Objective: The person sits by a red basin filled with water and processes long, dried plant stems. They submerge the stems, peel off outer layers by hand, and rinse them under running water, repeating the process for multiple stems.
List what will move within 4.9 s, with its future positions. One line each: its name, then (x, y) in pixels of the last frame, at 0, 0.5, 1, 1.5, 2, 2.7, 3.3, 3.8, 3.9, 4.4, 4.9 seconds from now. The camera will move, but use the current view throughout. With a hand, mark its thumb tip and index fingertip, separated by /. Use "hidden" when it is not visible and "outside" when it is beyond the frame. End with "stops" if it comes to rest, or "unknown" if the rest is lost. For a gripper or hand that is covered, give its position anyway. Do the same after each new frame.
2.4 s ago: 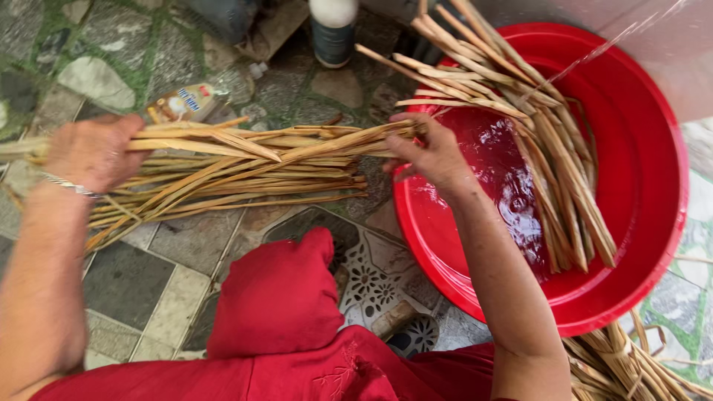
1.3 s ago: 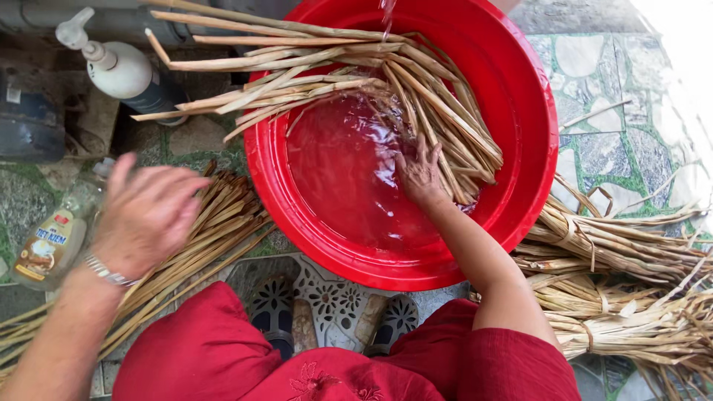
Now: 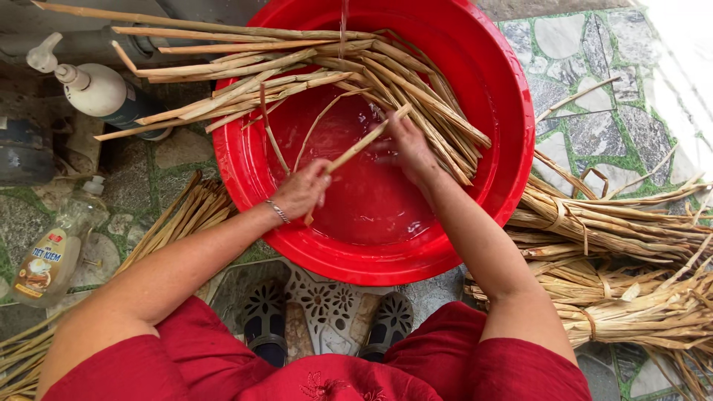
small bunch of long tan stems: (354, 149) (371, 142) (434, 155) (440, 201) (418, 192) (441, 241) (420, 198) (464, 158) (463, 179) (436, 201) (467, 210)
left hand: (329, 179)/(334, 176) (397, 119)/(395, 127) (440, 158)/(437, 171) (421, 219)/(412, 221) (352, 210)/(356, 202) (372, 184)/(371, 186) (416, 119)/(417, 123) (460, 164)/(452, 170) (451, 186)/(444, 188) (370, 217)/(362, 221) (407, 196)/(409, 191)
right hand: (395, 113)/(382, 113) (409, 95)/(389, 105) (502, 64)/(490, 74) (594, 115)/(592, 109) (613, 133)/(614, 130) (476, 111)/(471, 122) (428, 100)/(414, 106) (556, 79)/(542, 86) (581, 96)/(576, 96) (609, 134)/(604, 137) (508, 96)/(500, 106)

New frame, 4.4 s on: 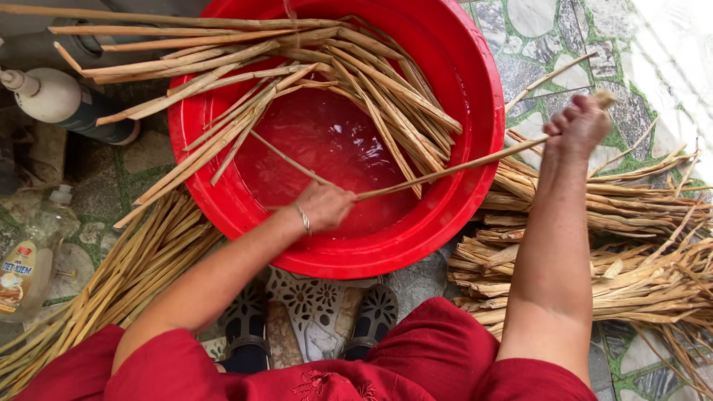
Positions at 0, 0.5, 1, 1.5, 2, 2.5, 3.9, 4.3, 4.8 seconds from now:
small bunch of long tan stems: (412, 183) (442, 190) (432, 179) (391, 166) (410, 142) (422, 157) (421, 151) (381, 118) (324, 121)
left hand: (346, 205)/(339, 209) (384, 179)/(387, 174) (364, 106)/(361, 111) (401, 99)/(395, 105) (438, 122)/(428, 123) (449, 152)/(439, 151) (390, 162)/(385, 166) (372, 128)/(371, 143) (292, 130)/(291, 104)
right hand: (582, 98)/(577, 101) (474, 66)/(467, 77) (438, 70)/(425, 85) (407, 77)/(392, 89) (492, 39)/(481, 51) (526, 53)/(524, 57) (607, 61)/(587, 62) (460, 54)/(450, 56) (368, 129)/(378, 132)

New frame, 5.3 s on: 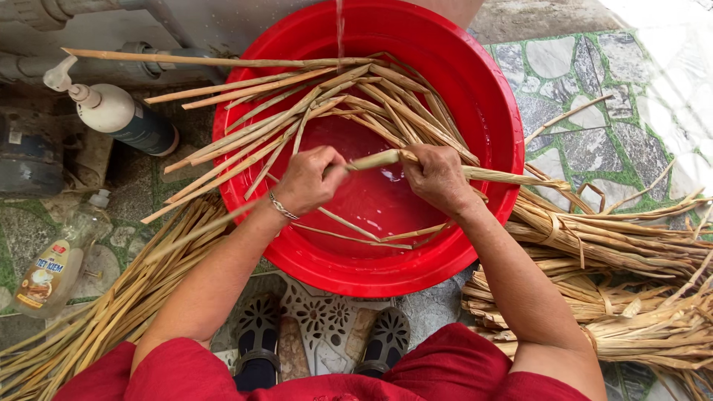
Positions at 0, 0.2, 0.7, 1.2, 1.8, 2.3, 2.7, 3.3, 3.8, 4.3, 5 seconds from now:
small bunch of long tan stems: (368, 162) (371, 163) (379, 175) (383, 178) (384, 180) (385, 164) (380, 171) (374, 166) (379, 175) (380, 178) (397, 170)
left hand: (340, 170)/(338, 171) (357, 182)/(356, 176) (361, 185)/(359, 185) (379, 195)/(383, 162) (378, 194)/(378, 169) (359, 181)/(360, 164) (349, 175)/(356, 162) (356, 173)/(351, 167) (366, 185)/(369, 163) (375, 182)/(376, 175) (308, 177)/(310, 166)
right hand: (404, 156)/(403, 161) (398, 157)/(396, 151) (394, 172)/(393, 169) (394, 169)/(395, 171) (388, 176)/(385, 178) (402, 162)/(407, 166) (386, 178)/(378, 164) (382, 169)/(386, 171) (384, 175)/(381, 173) (382, 180)/(380, 174) (544, 119)/(548, 127)

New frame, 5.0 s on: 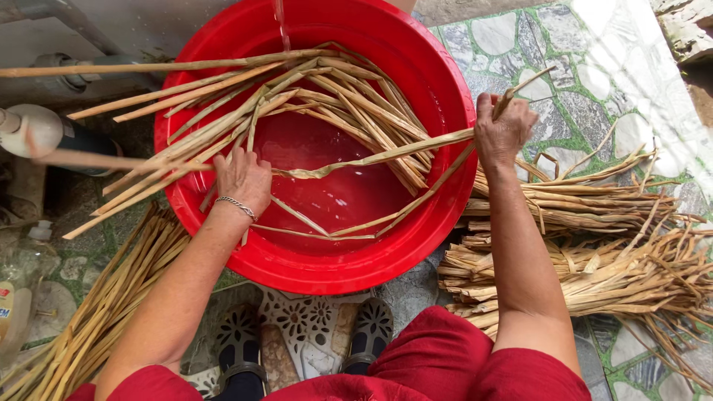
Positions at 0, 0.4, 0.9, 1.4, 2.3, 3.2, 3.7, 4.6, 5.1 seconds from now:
small bunch of long tan stems: (351, 164) (346, 156) (320, 188) (315, 174) (320, 134) (35, 202) outside hidden hidden
small bunch of long tan stems: hidden hidden hidden hidden hidden (307, 193) (304, 175) (345, 194) (317, 187)
left hand: (261, 183)/(263, 172) (340, 186)/(335, 148) (321, 198)/(317, 197) (304, 151)/(303, 152) (340, 154)/(330, 140) unknown
right hand: (485, 95)/(490, 102) (426, 101)/(431, 107) (336, 170)/(339, 171) (326, 161)/(328, 146) (358, 48)/(361, 59) (321, 200)/(325, 198) (307, 185)/(308, 174) (328, 179)/(328, 174) (306, 186)/(308, 180)

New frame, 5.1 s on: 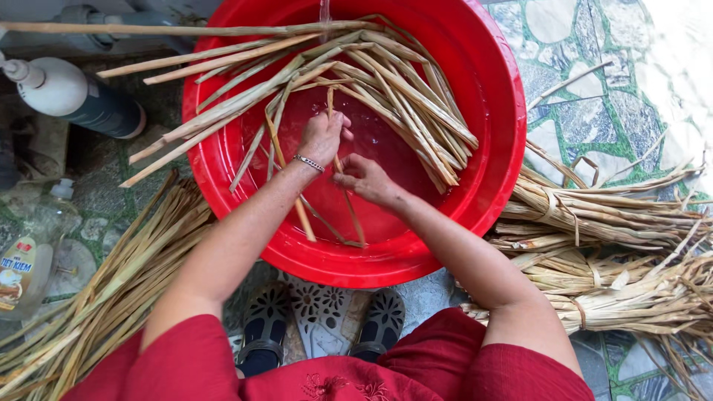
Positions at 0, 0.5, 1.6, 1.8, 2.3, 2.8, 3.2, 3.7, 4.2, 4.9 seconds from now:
small bunch of long tan stems: (342, 178) (367, 199) (428, 210) (429, 228) (420, 219) (429, 204) (458, 191) (490, 150) (474, 175) (418, 186)
left hand: (343, 112)/(348, 123) (382, 127)/(386, 137) (418, 167)/(436, 155) (427, 180)/(443, 172) (445, 138)/(445, 132) (450, 135)/(448, 130) (496, 113)/(484, 119) (518, 137)/(506, 139) (483, 179)/(474, 182) (389, 202)/(382, 204)
right hand: (332, 176)/(334, 170) (387, 111)/(376, 115) (485, 126)/(483, 131) (463, 134)/(454, 135) (457, 117)/(449, 109) (486, 105)/(456, 105) (532, 90)/(493, 91) (564, 67)/(568, 80) (569, 78)/(575, 87) (561, 93)/(550, 99)

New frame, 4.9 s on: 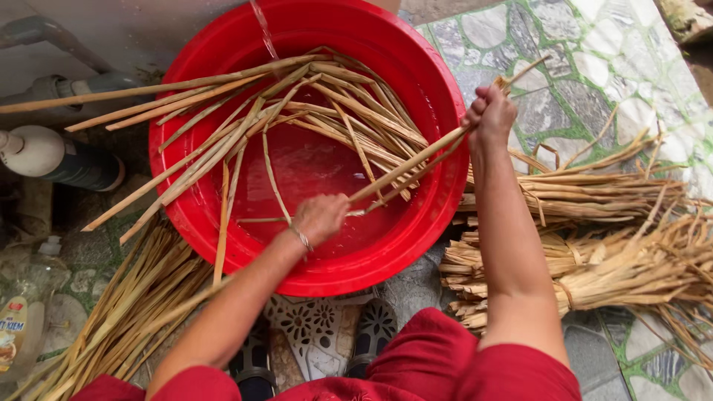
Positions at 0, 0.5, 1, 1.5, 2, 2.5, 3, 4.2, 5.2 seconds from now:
small bunch of long tan stems: (373, 187) (368, 189) (378, 222) (365, 207) (388, 194) (380, 242) (396, 229) (399, 222) (389, 227)
left hand: (346, 205)/(342, 208) (359, 158)/(371, 151) (340, 150)/(344, 156) (377, 153)/(378, 164) (357, 207)/(355, 208) (329, 196)/(323, 201) (339, 217)/(337, 204) (319, 164)/(321, 144) (304, 145)/(299, 136)
right hand: (491, 83)/(482, 90) (436, 123)/(423, 126) (404, 122)/(407, 131) (408, 97)/(403, 104) (527, 79)/(521, 73) (396, 125)/(394, 140) (418, 111)/(412, 123) (379, 154)/(378, 151) (352, 163)/(348, 153)

